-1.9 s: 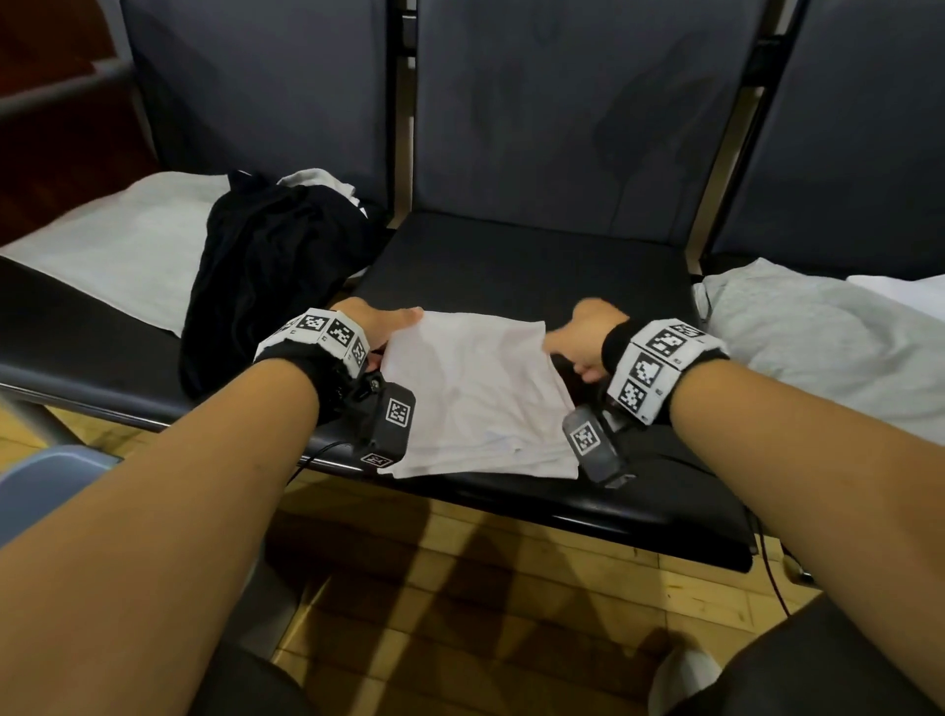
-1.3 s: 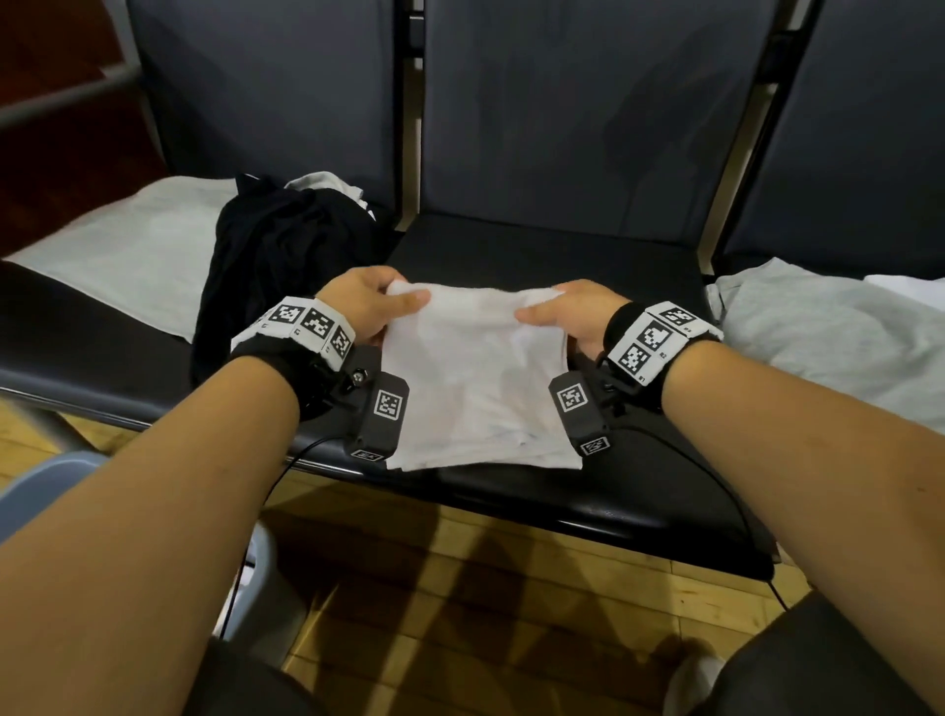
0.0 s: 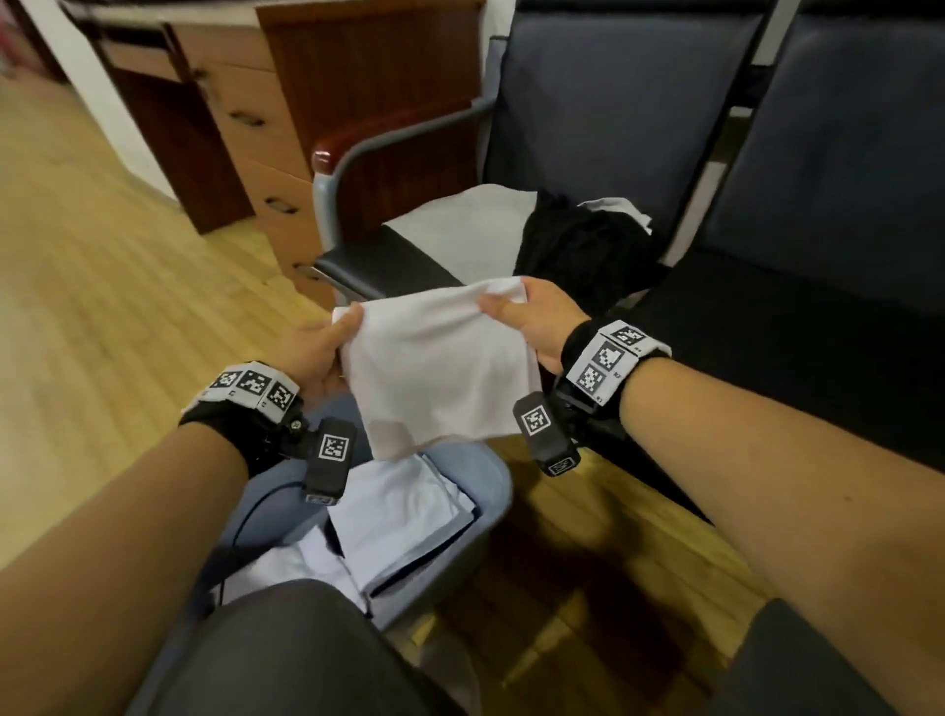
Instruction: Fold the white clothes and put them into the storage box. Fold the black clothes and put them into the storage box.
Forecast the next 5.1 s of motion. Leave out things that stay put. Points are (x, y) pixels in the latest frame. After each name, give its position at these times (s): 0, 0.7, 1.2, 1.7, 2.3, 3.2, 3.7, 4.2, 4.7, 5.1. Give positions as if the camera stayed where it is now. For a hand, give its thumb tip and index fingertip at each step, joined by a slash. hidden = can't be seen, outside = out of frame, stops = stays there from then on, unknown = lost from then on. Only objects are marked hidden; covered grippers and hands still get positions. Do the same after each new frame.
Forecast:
folded white garment: (439, 368) (385, 521) (412, 507) stops
black garment: (586, 254) (586, 254) (586, 254) (586, 254) (563, 276) (674, 168) (779, 350) (810, 409) (810, 418) (807, 420)
left hand: (362, 307)/(375, 325) (337, 470)/(340, 493) (316, 410)/(318, 417) (462, 291)/(462, 301) (524, 294)/(511, 289) (642, 92)/(653, 77) (790, 271)/(819, 236) (841, 353)/(830, 349) (821, 303)/(821, 309) (754, 364)/(726, 365)
right hand: (477, 297)/(478, 297) (400, 442)/(409, 439) (393, 382)/(400, 389) (541, 283)/(544, 289) (591, 287)/(598, 285) (806, 68)/(821, 69) (842, 349)/(867, 344) (846, 324)/(864, 344) (880, 381)/(878, 386) outside

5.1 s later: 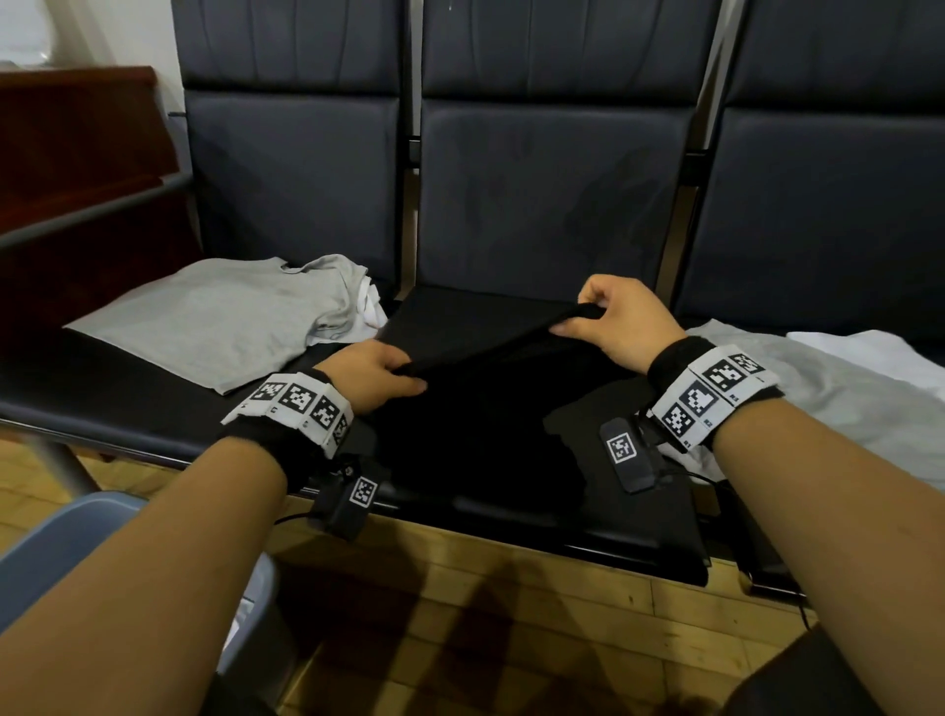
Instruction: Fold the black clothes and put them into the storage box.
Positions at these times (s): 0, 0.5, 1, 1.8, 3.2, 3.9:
black garment: (480, 413) (494, 394) (494, 401) (461, 156) (497, 425) (511, 419)
left hand: (426, 382)/(410, 389) (423, 362)/(423, 362) (387, 364)/(382, 363) (394, 17)/(397, 39) (414, 379)/(387, 368) (411, 383)/(374, 389)
right hand: (548, 325)/(581, 320) (606, 294)/(614, 294) (581, 326)/(577, 334) (699, 4)/(682, 22) (564, 386)/(584, 375) (595, 370)/(612, 367)

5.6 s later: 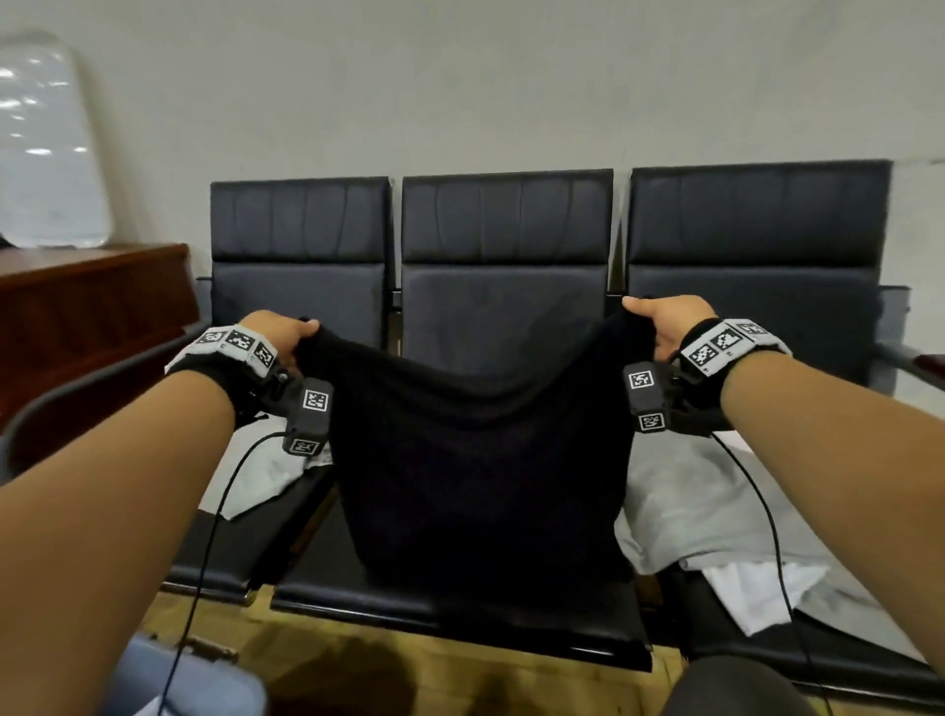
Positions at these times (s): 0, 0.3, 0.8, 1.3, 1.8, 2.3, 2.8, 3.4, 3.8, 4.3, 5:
black garment: (480, 472) (480, 441) (478, 451) (472, 422) (460, 448) (457, 493) (450, 501) (458, 518) (463, 520) (474, 525) (475, 520)
left hand: (320, 323)/(309, 338) (312, 277)/(318, 275) (330, 351)/(318, 346) (370, 300)/(370, 294) (336, 388)/(337, 382) (318, 552)/(318, 541) (398, 556)/(374, 502) (398, 539)/(372, 484) (384, 509)/(361, 483) (382, 455)/(360, 449) (394, 421)/(382, 415)
right hand: (613, 303)/(623, 318) (639, 276)/(651, 288) (611, 331)/(620, 329) (559, 285)/(556, 280) (585, 361)/(580, 361) (599, 518)/(598, 524) (490, 540)/(521, 500) (502, 498)/(539, 474) (519, 490)/(556, 490) (546, 437)/(563, 440) (548, 419)/(560, 410)

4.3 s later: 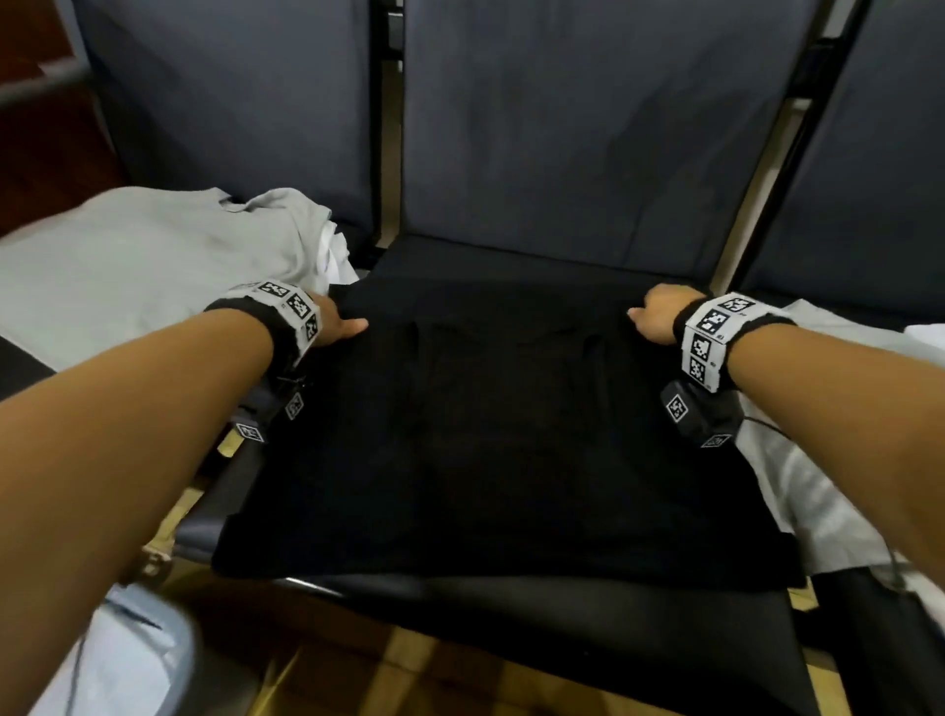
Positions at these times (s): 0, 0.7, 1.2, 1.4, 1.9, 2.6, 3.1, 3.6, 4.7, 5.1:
black garment: (502, 428) (506, 415) (507, 356) (506, 404) (516, 451) (521, 445) (517, 461) (474, 447) (469, 462) (473, 443)
left hand: (367, 315)/(334, 300) (387, 260)/(368, 247) (339, 229)/(324, 205) (303, 301)/(288, 276) (273, 461)/(277, 443) (343, 455)/(352, 435) (323, 484)/(320, 469) (334, 431)/(286, 422) (431, 358)/(430, 376) (408, 391)/(377, 404)
right hand: (632, 309)/(654, 315) (636, 278)/(657, 266) (694, 232)/(709, 225) (724, 318)/(738, 311) (766, 461)/(775, 472) (681, 477)/(664, 449) (704, 511)/(705, 499) (521, 472)/(563, 419) (494, 409)/(542, 415) (563, 414)/(582, 413)

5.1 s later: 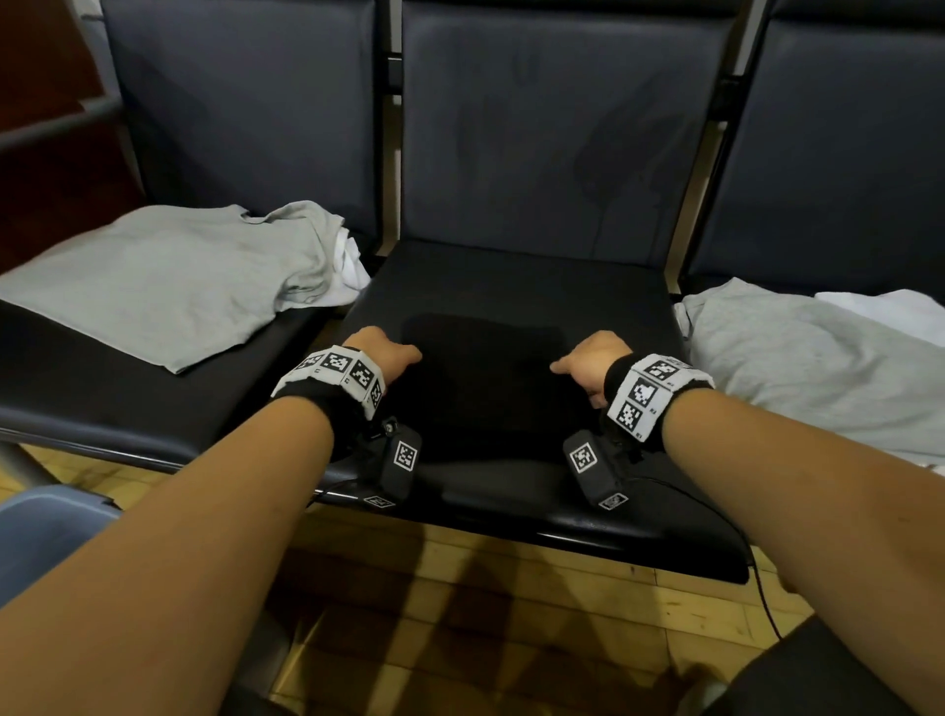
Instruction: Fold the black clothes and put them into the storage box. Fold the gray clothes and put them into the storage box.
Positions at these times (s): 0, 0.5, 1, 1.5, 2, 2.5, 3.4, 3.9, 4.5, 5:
black garment: (481, 384) (491, 379) (448, 321) outside outside outside outside hidden hidden hidden
gray garment: (174, 281) (174, 281) (174, 281) (174, 281) (174, 281) (174, 281) (174, 281) (187, 276) (190, 257) (186, 239)
left hand: (425, 351)/(398, 367) (455, 321)/(422, 347) (377, 277)/(392, 284) outside outside outside outside (188, 344)/(173, 333) (81, 190)/(67, 188) outside
right hand: (550, 365)/(565, 366) (540, 333)/(570, 345) (519, 264)/(525, 270) (116, 349)/(141, 351) outside outside (97, 342)/(121, 348) (258, 307)/(257, 289) (193, 215)/(203, 229) (103, 119)/(154, 63)

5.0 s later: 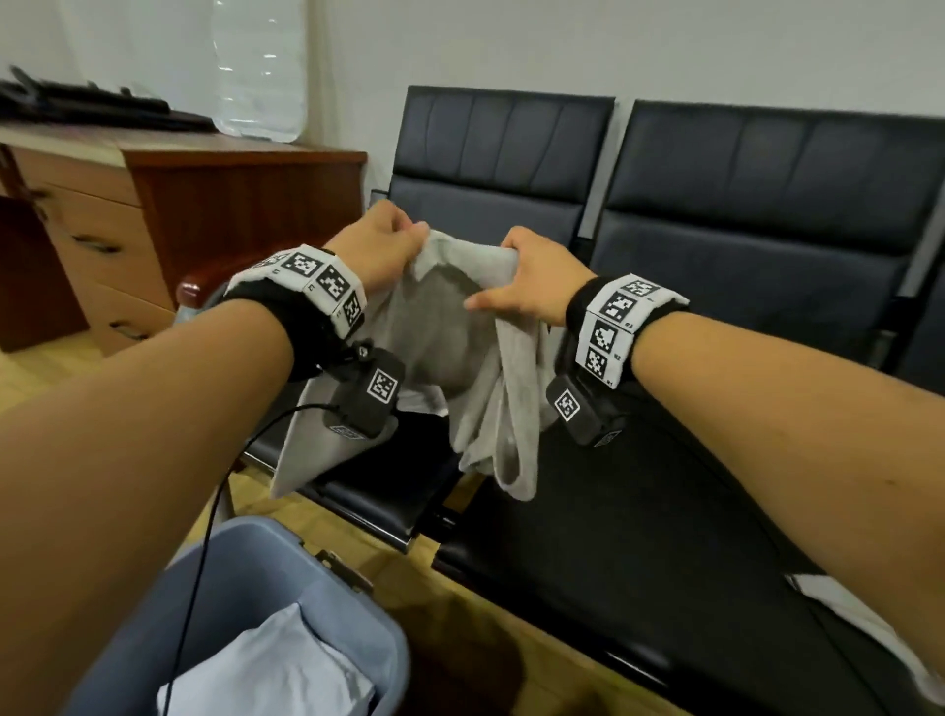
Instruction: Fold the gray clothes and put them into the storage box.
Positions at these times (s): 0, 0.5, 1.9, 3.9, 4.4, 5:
gray garment: (450, 362) (550, 394) (596, 548) (712, 416) (713, 426) (708, 414)
left hand: (430, 229)/(411, 233) (585, 202)/(549, 224) (566, 459)/(536, 448) (593, 221)/(587, 208) (565, 279)/(549, 266) (583, 243)/(591, 217)
right hand: (468, 299)/(501, 270) (729, 331)/(721, 330) (688, 489)/(705, 469) outside outside outside

